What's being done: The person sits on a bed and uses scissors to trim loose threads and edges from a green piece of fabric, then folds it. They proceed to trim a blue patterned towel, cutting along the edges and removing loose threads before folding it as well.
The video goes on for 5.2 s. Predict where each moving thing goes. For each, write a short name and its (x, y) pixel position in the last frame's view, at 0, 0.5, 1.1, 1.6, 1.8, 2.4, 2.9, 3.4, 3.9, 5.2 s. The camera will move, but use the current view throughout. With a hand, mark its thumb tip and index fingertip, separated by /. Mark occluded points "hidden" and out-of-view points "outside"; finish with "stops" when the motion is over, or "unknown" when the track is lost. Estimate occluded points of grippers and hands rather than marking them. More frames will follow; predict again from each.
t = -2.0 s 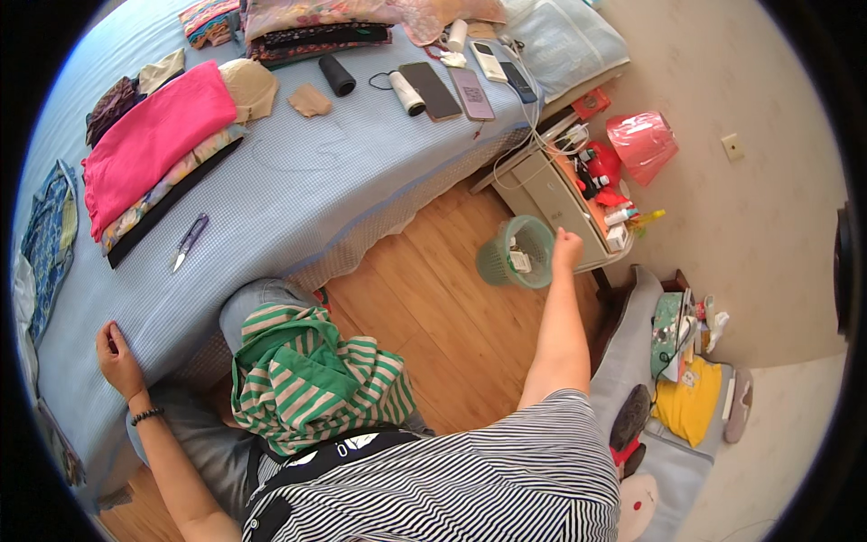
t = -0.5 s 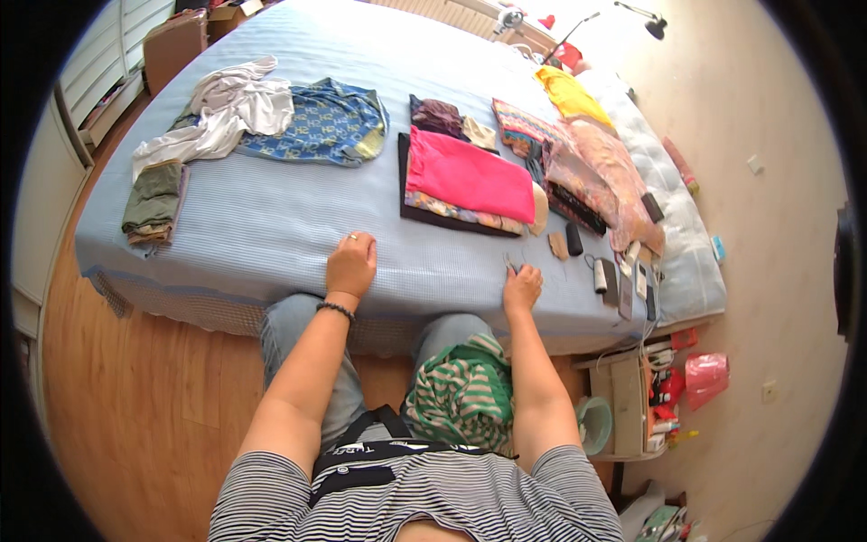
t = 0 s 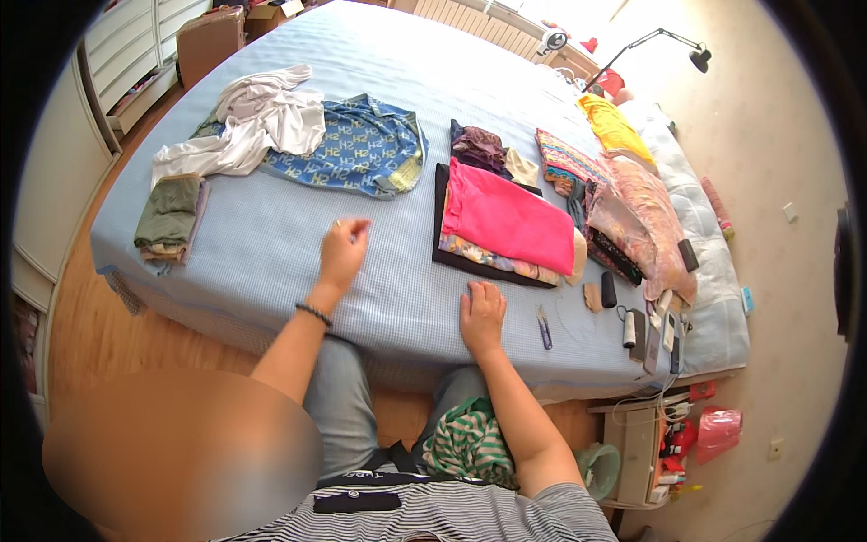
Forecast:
blue patterned towel: (358, 146) (356, 115) outside (357, 323) (346, 329) (349, 355) (348, 354) (363, 345) (363, 359) (358, 348)
purple thread snips: (543, 328) (543, 328) (543, 328) (543, 328) (543, 328) (543, 328) (543, 328) (543, 328) (548, 310) (335, 425)
left hand: (365, 234)/(368, 224) (302, 82)/(314, 76) unknown
right hand: (464, 298)/(472, 284) (468, 302)/(474, 290) (463, 294)/(470, 282) (390, 341)/(398, 324) (354, 373)/(369, 340) (385, 408)/(383, 404) (317, 431)/(320, 427) (324, 421)/(327, 426) (541, 315)/(551, 312) (342, 435)/(335, 415)

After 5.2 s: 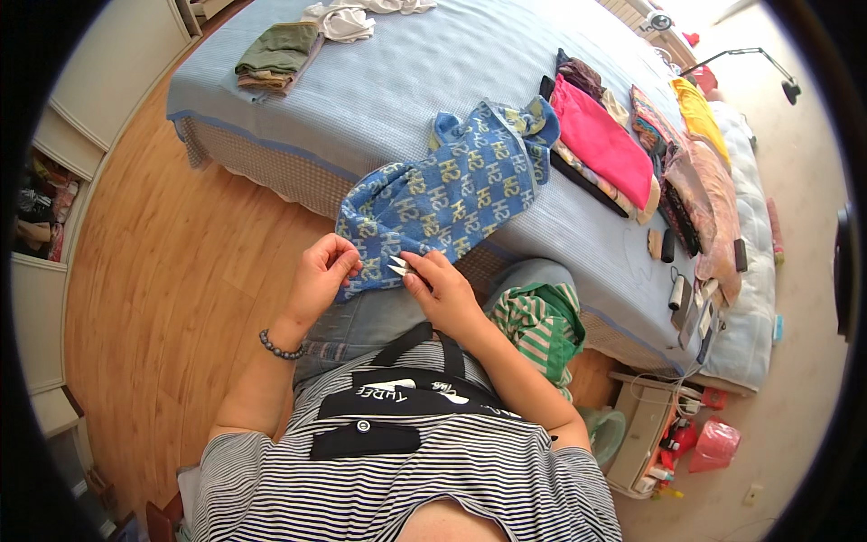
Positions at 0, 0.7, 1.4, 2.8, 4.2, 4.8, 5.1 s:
blue patterned towel: (454, 190) (451, 189) (474, 185) (445, 199) (448, 177) (445, 170) (449, 166)
purple thread snips: (404, 267) (381, 269) hidden (605, 242) (511, 205) (469, 195) (516, 206)
left hand: (358, 252)/(357, 258) (349, 248)/(348, 250) (427, 230)/(428, 215) (349, 181)/(361, 186) (467, 179)/(458, 187) (468, 177)/(463, 183) (472, 183)/(469, 190)
right hand: (408, 278)/(406, 257) (381, 279)/(381, 259) (573, 236)/(565, 243) (509, 164)/(516, 156) (511, 212)/(511, 201) (472, 207)/(479, 199) (484, 210)/(493, 205)

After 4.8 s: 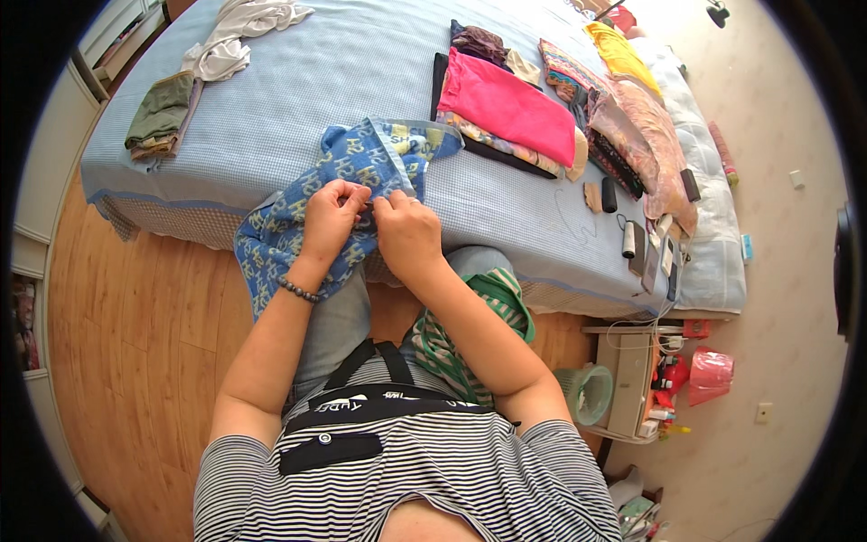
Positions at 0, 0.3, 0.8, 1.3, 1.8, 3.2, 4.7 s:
blue patterned towel: (339, 190) (338, 186) (353, 198) (353, 198) (353, 198) outside (334, 156)
purple thread snips: (373, 206) (423, 205) (436, 216) (562, 218) (563, 211) (592, 250) (574, 224)
left hand: (367, 188)/(365, 194) (370, 195)/(369, 201) (413, 228)/(409, 228) (290, 183)/(299, 178) (225, 228)/(232, 233) (88, 71)/(113, 55) (277, 240)/(276, 233)
right hand: (378, 218)/(383, 208) (388, 220)/(397, 211) (419, 229)/(425, 232) (554, 216)/(557, 233) (556, 219)/(566, 207) (595, 66)/(592, 43) (571, 231)/(577, 230)

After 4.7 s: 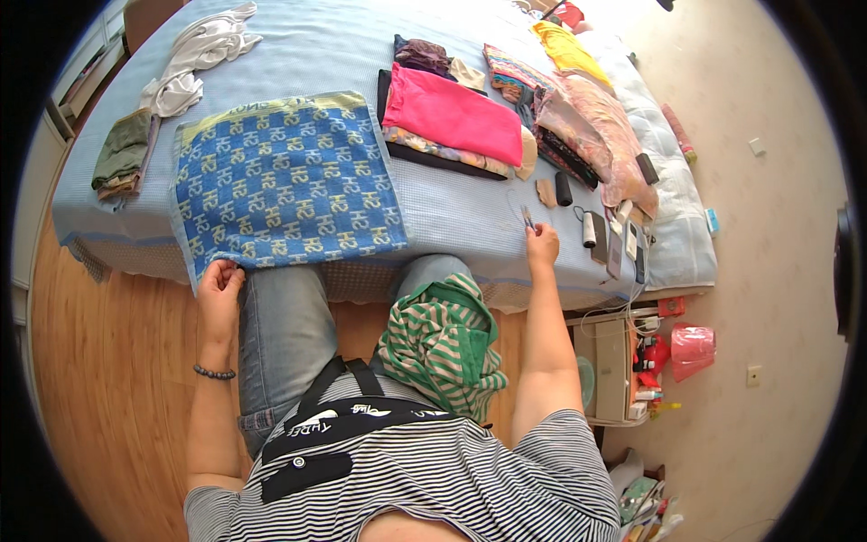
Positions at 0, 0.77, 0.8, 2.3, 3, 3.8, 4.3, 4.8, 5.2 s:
blue patterned towel: (284, 183) (283, 181) (285, 180) (283, 171) (283, 171) (282, 178) (266, 189) (282, 239) (275, 211)
purple thread snips: (528, 221) (533, 189) (518, 185) hidden (535, 220) (534, 231) stops
left hand: (239, 270)/(237, 263) (229, 193)/(228, 197) (229, 192)/(229, 197) (319, 239)/(323, 231) (218, 228)/(222, 223) (195, 209)/(192, 206) (176, 303)/(171, 296) (219, 382)/(219, 374) (172, 203)/(166, 188)
right hand: (527, 228)/(533, 226) (530, 193)/(535, 192) (514, 191)/(519, 188) (373, 216)/(376, 219) (526, 221)/(533, 219) (404, 228)/(413, 226) (431, 224)/(433, 217) (456, 260)/(451, 259) (402, 182)/(402, 169)

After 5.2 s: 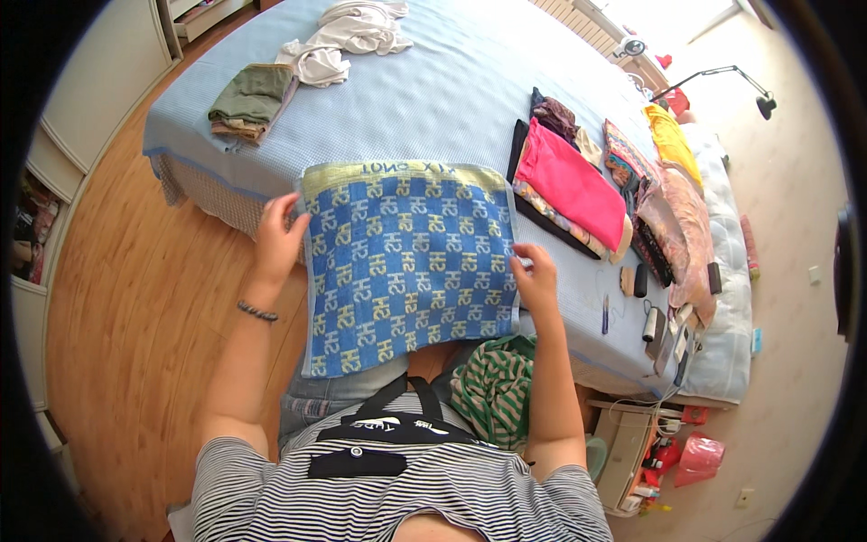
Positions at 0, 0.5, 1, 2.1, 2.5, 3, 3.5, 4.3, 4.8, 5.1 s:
blue patterned towel: (409, 264) (407, 262) (419, 262) (419, 270) (412, 267) (404, 268) (414, 273) (404, 270) (413, 236) (412, 235)
left hand: (306, 217)/(302, 201) (368, 163)/(363, 160) (361, 157)/(361, 167) (341, 226)/(341, 227) (305, 219)/(314, 224) (307, 192)/(314, 190) (310, 351)/(321, 346) (303, 205)/(309, 197) (315, 173)/(313, 160) (338, 224)/(334, 211)
right hand: (515, 260)/(517, 249) (486, 205)/(499, 195) (515, 251)/(520, 240) (590, 297)/(596, 295) (501, 236)/(519, 230) (495, 213)/(502, 198) (535, 287)/(530, 282) (485, 204)/(497, 198) (507, 223)/(520, 207) (504, 262)/(515, 239)

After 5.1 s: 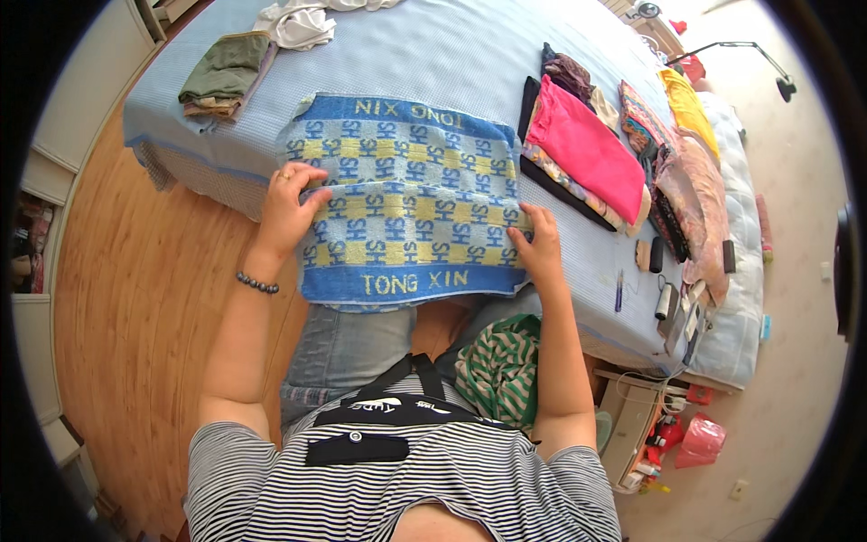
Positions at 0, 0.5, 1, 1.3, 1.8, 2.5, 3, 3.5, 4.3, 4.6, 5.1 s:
blue patterned towel: (406, 201) (405, 206) (401, 201) (402, 200) (399, 203) (404, 203) (406, 202) (407, 280) (406, 293) (407, 273) (419, 263)
left hand: (322, 192)/(318, 177) (291, 206)/(289, 201) (278, 201)/(279, 193) (299, 139)/(293, 115) (298, 126)/(288, 97) (296, 269)/(297, 266) (283, 277)/(286, 257) (223, 378)/(226, 365) (265, 361)/(264, 354) (303, 294)/(304, 288) (400, 241)/(401, 238)
right hand: (512, 230)/(524, 205) (519, 223)/(526, 214) (511, 204)/(520, 187) (497, 163)/(505, 150) (516, 150)/(515, 127) (510, 277)/(525, 275) (519, 270)/(526, 268) (605, 331)/(604, 327) (556, 347)/(556, 337) (604, 283)/(612, 281) (607, 294)/(620, 293)

